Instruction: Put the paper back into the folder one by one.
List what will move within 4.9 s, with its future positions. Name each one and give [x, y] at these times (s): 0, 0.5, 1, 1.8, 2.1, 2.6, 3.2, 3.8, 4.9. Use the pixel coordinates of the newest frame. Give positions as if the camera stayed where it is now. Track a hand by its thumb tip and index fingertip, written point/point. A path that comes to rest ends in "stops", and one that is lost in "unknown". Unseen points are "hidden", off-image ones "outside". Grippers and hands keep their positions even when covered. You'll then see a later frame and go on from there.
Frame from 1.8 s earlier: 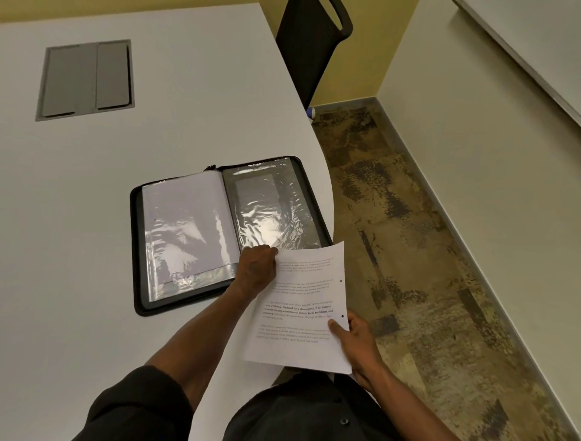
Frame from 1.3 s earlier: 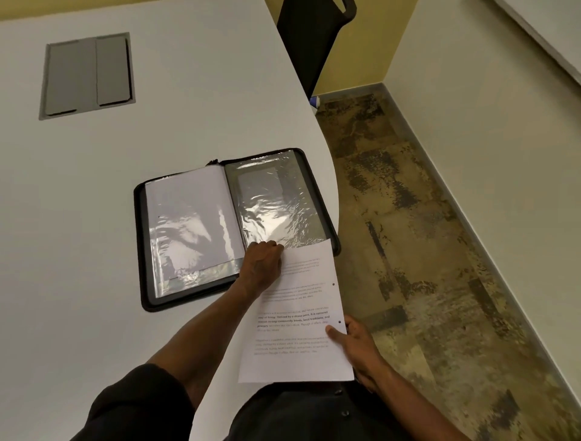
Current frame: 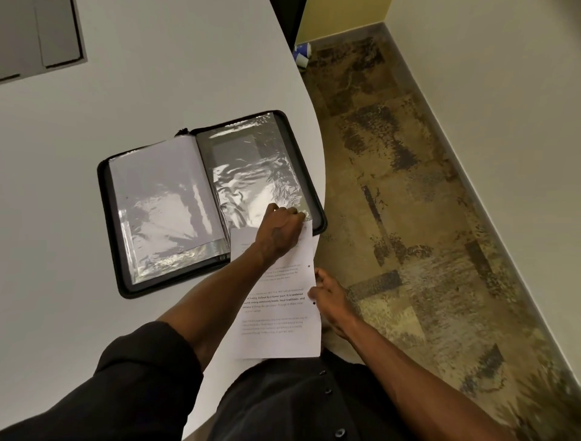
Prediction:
printed white paper sheet: [277, 290] [273, 288] [274, 282] [276, 256] [275, 245] [266, 214] [260, 194] [259, 195] [251, 172]
left hand: [292, 224]/[295, 225] [298, 217]/[296, 225] [300, 221]/[299, 227] [260, 312]/[247, 286] [262, 315]/[254, 286] [258, 262]/[251, 242] [264, 234]/[261, 231] [258, 230]/[257, 229] [181, 233]/[169, 231]
right hand: [312, 292]/[304, 277] [308, 276]/[301, 256] [310, 268]/[304, 251] [310, 258]/[312, 252] [307, 270]/[313, 270] [304, 245]/[303, 239] [285, 234]/[287, 226] [274, 259]/[278, 243] [289, 213]/[294, 208]

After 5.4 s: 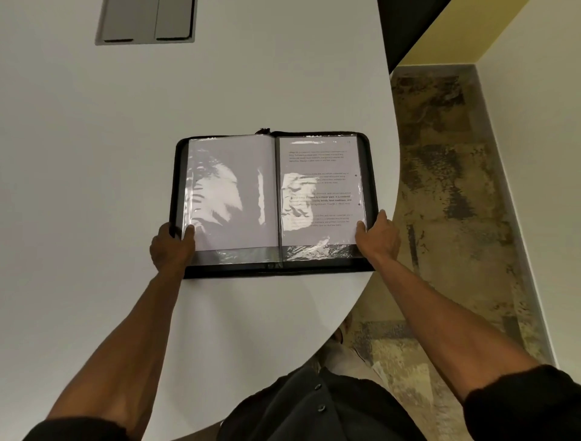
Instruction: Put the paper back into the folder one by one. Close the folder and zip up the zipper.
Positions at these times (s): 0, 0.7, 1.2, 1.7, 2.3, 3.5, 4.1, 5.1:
printed white paper sheet: [320, 189] [318, 191] [286, 194] hidden hidden hidden hidden hidden
black zippered document folder: [275, 202] [273, 209] [279, 201] [271, 222] [236, 196] [236, 221] [231, 248] [212, 247]
left hand: [190, 227]/[170, 228] [164, 217]/[158, 207] [250, 223]/[239, 197] [284, 252]/[280, 225] [209, 229]/[178, 206] [104, 213]/[3, 177] [112, 210]/[58, 180] [21, 233]/[38, 225]
right hand: [360, 222]/[379, 217] [367, 203]/[364, 201] [298, 193]/[306, 180] [259, 207]/[275, 207] [274, 221]/[273, 207] [285, 241]/[294, 211] [114, 253]/[77, 170] [84, 243]/[45, 209]

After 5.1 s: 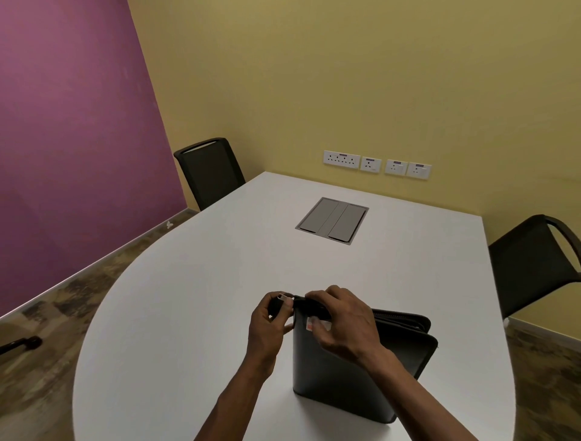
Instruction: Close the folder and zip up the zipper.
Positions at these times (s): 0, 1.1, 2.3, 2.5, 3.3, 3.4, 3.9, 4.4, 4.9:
black zippered document folder: [356, 362] [356, 359] [355, 360] [355, 362] [358, 362] [352, 355] [346, 358] [354, 364] [368, 370]
left hand: [289, 301]/[293, 301] [290, 313]/[294, 309] [290, 312]/[277, 285] [305, 321]/[308, 300] [316, 317]/[320, 310] [315, 317]/[319, 310] [398, 333]/[399, 317] [387, 337]/[392, 326] [355, 350]/[357, 329]
right hand: [312, 318]/[307, 296] [290, 303]/[292, 298] [306, 296]/[311, 306] [307, 298]/[312, 308] [371, 299]/[377, 306] [389, 301]/[395, 308] [407, 318]/[413, 327] [424, 336]/[432, 351] [400, 321]/[406, 336]

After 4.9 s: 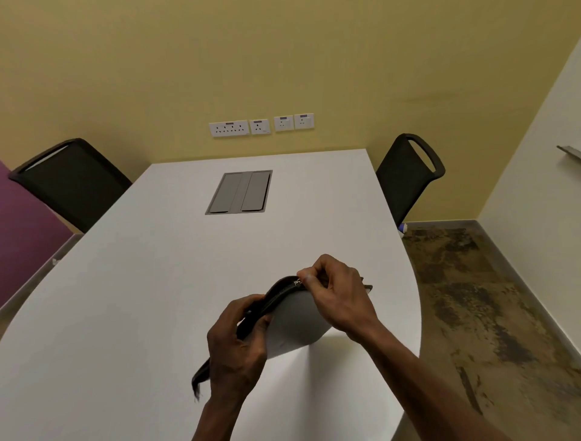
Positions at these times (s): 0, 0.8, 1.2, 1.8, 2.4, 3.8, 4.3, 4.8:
black zippered document folder: [286, 327] [278, 336] [280, 334] [273, 331] [274, 333] [299, 333] [289, 339] [285, 341]
left hand: [270, 315]/[266, 296] [263, 323]/[267, 317] [265, 320]/[267, 314] [263, 311]/[260, 298] [258, 314]/[259, 308] [285, 342]/[284, 325] [268, 352]/[267, 329] [309, 317]/[302, 309]
right hand: [301, 272]/[310, 282] [296, 291]/[306, 302] [280, 291]/[293, 299] [265, 284]/[281, 295] [282, 280]/[296, 290] [307, 300]/[318, 303] [335, 280]/[343, 284] [332, 284]/[341, 289]

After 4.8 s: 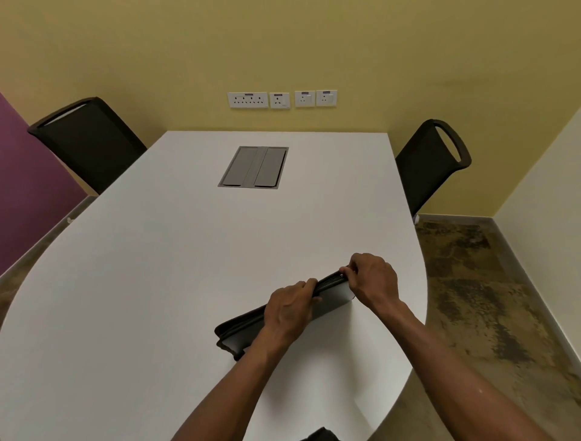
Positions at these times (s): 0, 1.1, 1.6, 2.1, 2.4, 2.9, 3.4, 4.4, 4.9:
black zippered document folder: [293, 314] [289, 322] [287, 321] [281, 315] [277, 312] [277, 305] [279, 300] [277, 309] [275, 313]
left hand: [319, 293]/[312, 285] [306, 312]/[321, 288] [319, 299]/[317, 299] [309, 297]/[310, 297] [333, 304]/[331, 296] [329, 295]/[326, 293] [320, 292]/[332, 270] [281, 301]/[290, 275] [273, 313]/[264, 280]
right hand: [345, 264]/[354, 270] [339, 277]/[345, 281] [360, 275]/[357, 276] [360, 279]/[364, 287] [351, 288]/[360, 296] [363, 292]/[370, 303] [350, 316]/[354, 327] [313, 277]/[312, 268] [278, 294]/[282, 292]

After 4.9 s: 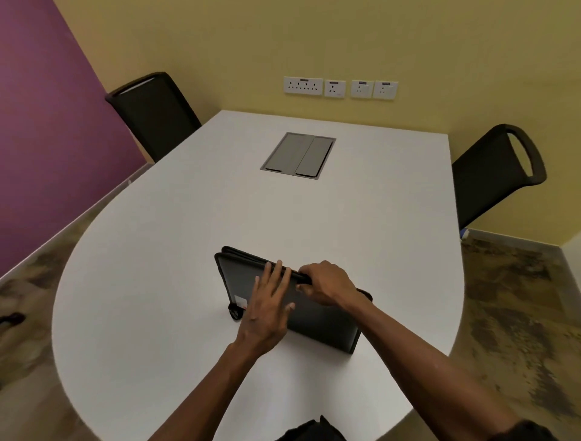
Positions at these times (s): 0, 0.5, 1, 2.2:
black zippered document folder: [292, 302] [292, 279] [312, 269] [277, 296]
left hand: [290, 301]/[286, 267] [247, 270]/[221, 265] [266, 257]/[249, 234] [260, 264]/[254, 260]
right hand: [298, 283]/[302, 282] [331, 282]/[325, 278] [358, 277]/[356, 273] [300, 309]/[312, 305]

